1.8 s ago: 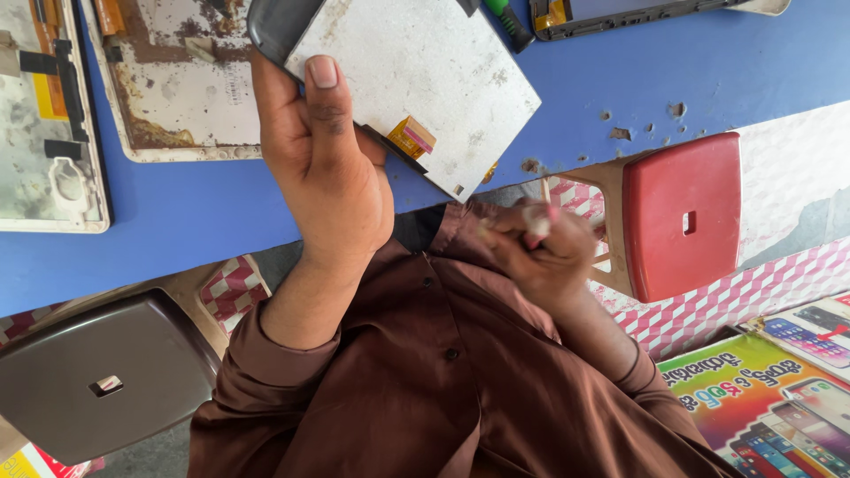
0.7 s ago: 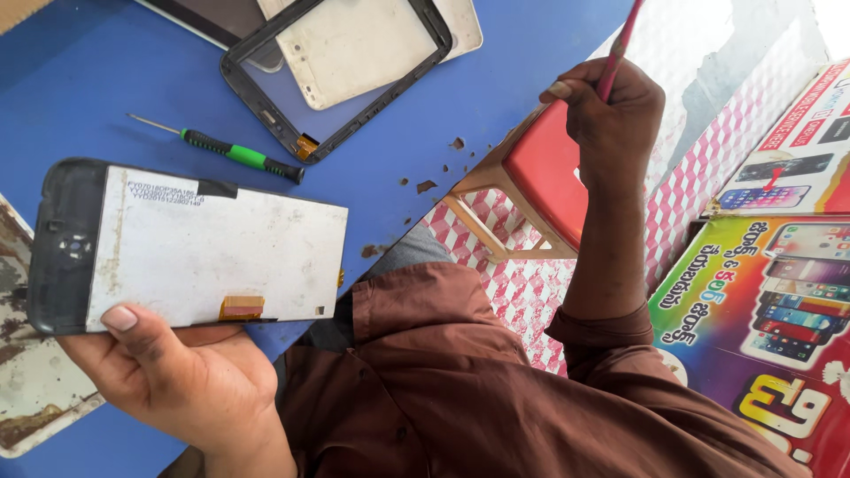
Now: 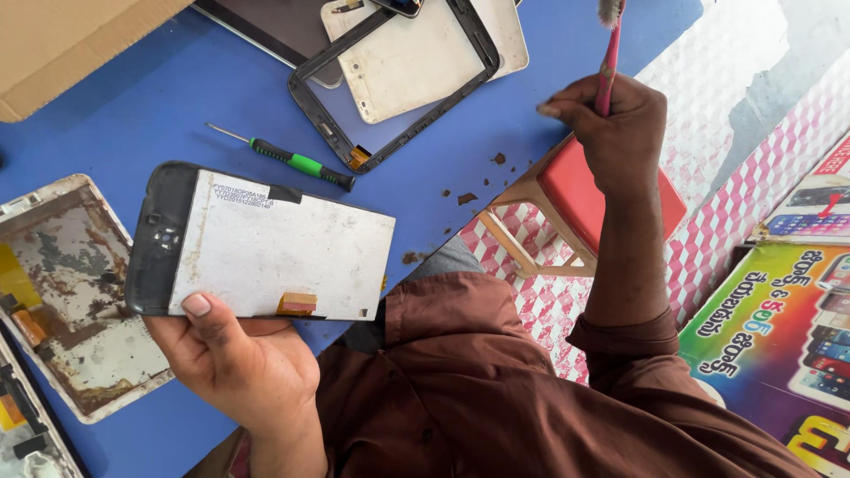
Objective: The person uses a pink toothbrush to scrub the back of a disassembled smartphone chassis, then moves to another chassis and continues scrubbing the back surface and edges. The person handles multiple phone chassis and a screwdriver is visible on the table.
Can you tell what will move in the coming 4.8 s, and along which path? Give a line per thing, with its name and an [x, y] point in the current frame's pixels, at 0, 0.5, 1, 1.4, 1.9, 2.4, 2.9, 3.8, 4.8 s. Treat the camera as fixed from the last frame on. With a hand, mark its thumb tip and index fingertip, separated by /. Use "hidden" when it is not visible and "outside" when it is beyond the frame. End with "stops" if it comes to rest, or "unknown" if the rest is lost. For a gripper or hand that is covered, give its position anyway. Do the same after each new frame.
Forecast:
tablet display panel with silver back: [263, 247] [274, 241] [291, 218] [443, 181] [304, 245] [253, 288] [313, 226] [317, 227] [309, 209]
pink toothbrush: [610, 60] [653, 68] [588, 153] [603, 143] [623, 130] [794, 99] outside [706, 114] [519, 109]
small scrap of yellow tape: [384, 281] hidden hidden hidden hidden [378, 296] [420, 260] [424, 260] hidden
left hand: [193, 299]/[195, 267] [193, 294]/[195, 252] [244, 260]/[247, 251] [403, 177]/[388, 132] [286, 283]/[275, 272] [183, 340]/[179, 298] [249, 260]/[239, 227] [257, 248]/[236, 216] [248, 251]/[246, 212]
right hand: [557, 102]/[560, 100] [566, 100]/[564, 102] [560, 159]/[562, 163] [528, 158]/[528, 164] [554, 133]/[556, 126] [615, 186]/[598, 181] outside [678, 111]/[660, 130] [508, 152]/[485, 141]

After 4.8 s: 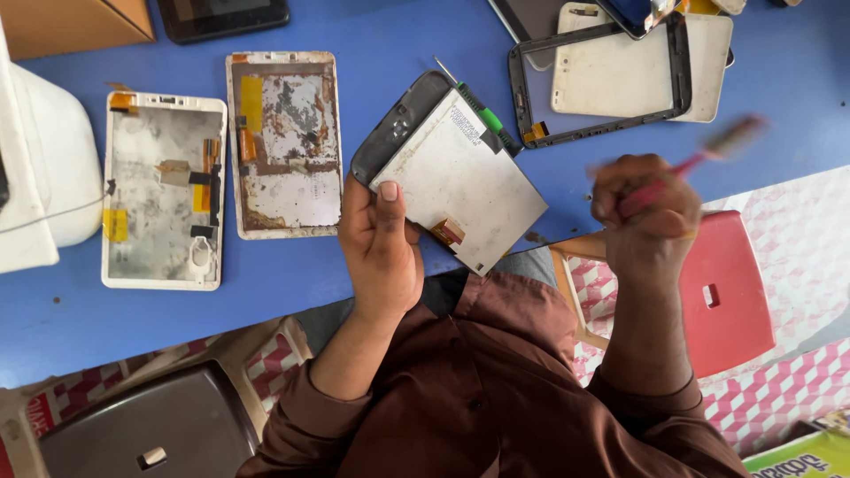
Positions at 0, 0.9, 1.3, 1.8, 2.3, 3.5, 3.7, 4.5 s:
tablet display panel with silver back: [449, 173] [440, 172] [456, 184] [459, 199] [468, 222] stops
pink toothbrush: [680, 170] [475, 177] [491, 157] [504, 160] [511, 174] [600, 155] [638, 155] [515, 172]
left hand: [389, 183]/[396, 152] [377, 184]/[397, 153] [395, 195]/[412, 155] [396, 200]/[421, 159] [425, 195]/[435, 158] [424, 186]/[437, 164] stops
right hand: [650, 202]/[628, 185] [514, 188]/[480, 171] [523, 195]/[489, 177] [545, 162]/[523, 158] [529, 162]/[546, 158] [604, 156]/[618, 165] [629, 153]/[652, 153] [527, 168]/[545, 162]

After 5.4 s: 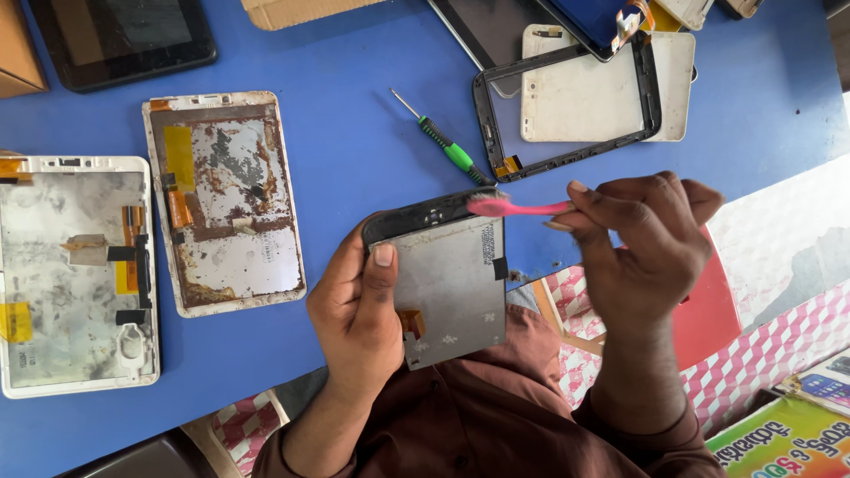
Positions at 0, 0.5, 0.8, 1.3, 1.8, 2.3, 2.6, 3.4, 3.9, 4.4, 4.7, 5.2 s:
tablet display panel with silver back: [441, 276] [441, 269] [446, 270] [443, 266] [445, 266] [450, 271] [457, 277] [459, 276] [457, 276] [454, 276] [456, 275] [460, 271]
pink toothbrush: [555, 208] [577, 215] [565, 197] [557, 209] [497, 241] [547, 207] [537, 221] [508, 229] [493, 227] [514, 218] [542, 192] [486, 242]
left hand: [387, 248]/[400, 221] [386, 244]/[398, 218] [392, 244]/[400, 214] [388, 243]/[396, 215] [386, 249]/[395, 218] [398, 255]/[404, 225] [403, 256]/[410, 226] [414, 259]/[412, 212] [417, 265]/[402, 225] stops
right hand: [555, 210]/[579, 196] [583, 216]/[606, 211] [553, 197]/[584, 185] [549, 211]/[572, 199] [504, 235]/[527, 207] [529, 211]/[560, 194] [532, 223]/[560, 206] [507, 222]/[531, 232] [496, 226]/[530, 220] [501, 227]/[533, 215] [524, 204]/[549, 206] [493, 225]/[522, 238]

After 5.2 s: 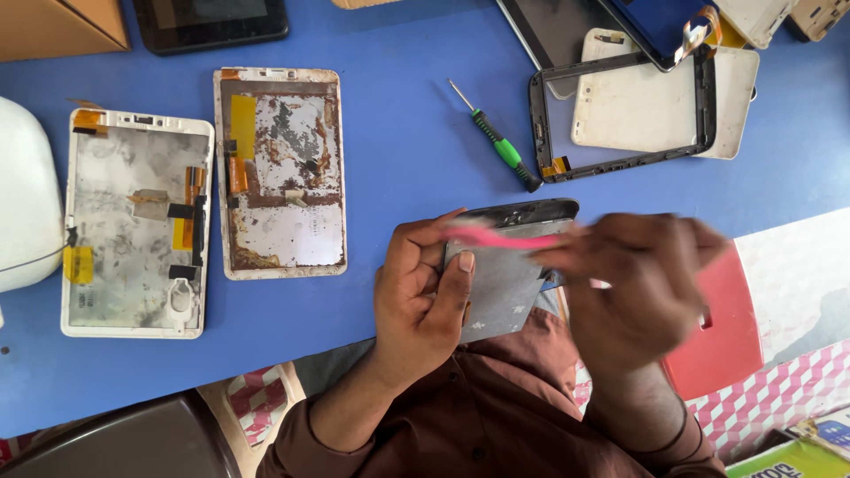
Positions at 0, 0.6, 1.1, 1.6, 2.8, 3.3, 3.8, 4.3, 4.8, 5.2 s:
tablet display panel with silver back: [505, 270] [499, 269] [494, 276] [491, 266] [444, 212] [435, 209] [448, 217] [439, 224] stops
pink toothbrush: [538, 243] [522, 246] [525, 234] [633, 231] [552, 313] [587, 271] [578, 335] [533, 378] [541, 371] [579, 323]
left hand: [465, 257]/[457, 221] [457, 251]/[445, 215] [454, 253]/[444, 219] [449, 246]/[437, 207] [398, 226]/[372, 187] [405, 227]/[353, 176] [409, 224]/[375, 178] [403, 225]/[364, 180] [400, 231]/[365, 180] [405, 227]/[375, 181]
right hand: [547, 228]/[577, 243] [526, 235]/[553, 242] [533, 228]/[559, 222] [623, 224]/[647, 236] [565, 313]/[576, 317] [587, 288]/[599, 289] [544, 309]/[568, 288] [521, 305]/[523, 305] [517, 294]/[526, 300] [522, 289]/[532, 277]

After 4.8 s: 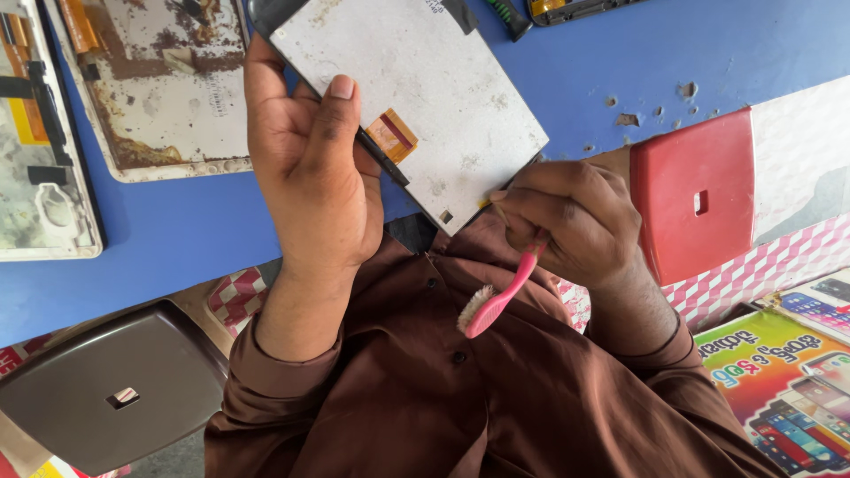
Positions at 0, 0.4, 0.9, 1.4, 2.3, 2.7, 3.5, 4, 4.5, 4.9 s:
tablet display panel with silver back: [401, 93] [402, 90] [409, 93] [400, 84] [420, 67] [420, 69] [390, 59] [405, 70] [381, 65] [375, 67]
pink toothbrush: [521, 276] [573, 217] [536, 270] [564, 233] [800, 169] [832, 185] [522, 197] [634, 160] [597, 172] [621, 169]
small scrap of yellow tape: [485, 203] [493, 202] [488, 207] [503, 171] [697, 155] [764, 165] hidden hidden hidden hidden
left hand: [348, 93]/[298, 20] [352, 85]/[309, 16] [355, 90]/[317, 26] [353, 88]/[309, 24] [375, 99]/[332, 36] [373, 102]/[343, 63] [338, 58]/[322, 6] [328, 57]/[336, 26] [294, 71]/[310, 36] [313, 84]/[315, 43]
right hand: [499, 186]/[509, 190] [504, 176]/[519, 159] [484, 208]/[500, 193] [504, 170]/[530, 165] [702, 173]/[700, 168] [765, 173]/[779, 189] [538, 202]/[526, 179] [626, 180]/[623, 176] [511, 199]/[516, 168] [514, 179]/[532, 173]

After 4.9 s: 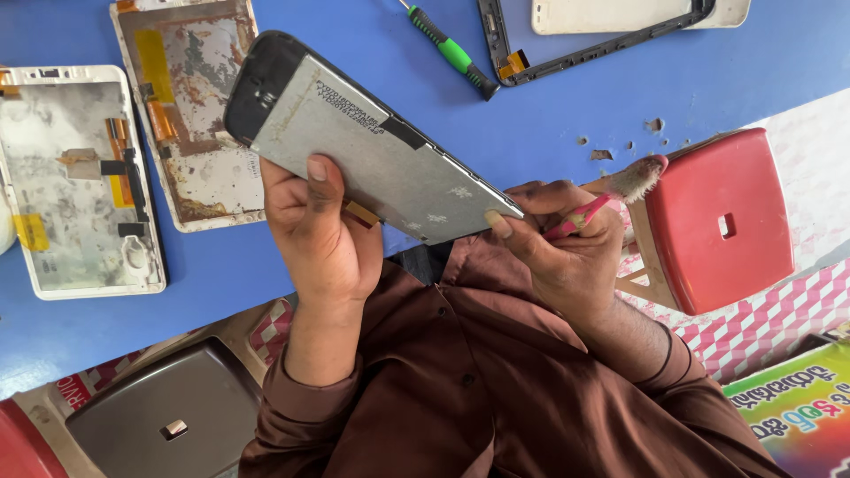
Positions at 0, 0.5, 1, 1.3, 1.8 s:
tablet display panel with silver back: [365, 146] [380, 155] [393, 164] [445, 179] [458, 183]
pink toothbrush: [595, 206] [574, 196] [564, 191] [564, 159] [557, 132]
left hand: [314, 170]/[316, 135] [314, 178]/[321, 144] [337, 170]/[342, 161] [408, 170]/[409, 170] [403, 170]/[410, 180]
right hand: [500, 222]/[515, 216] [494, 220]/[505, 206] [492, 216]/[504, 210] [492, 200]/[493, 165] [473, 176]/[471, 147]

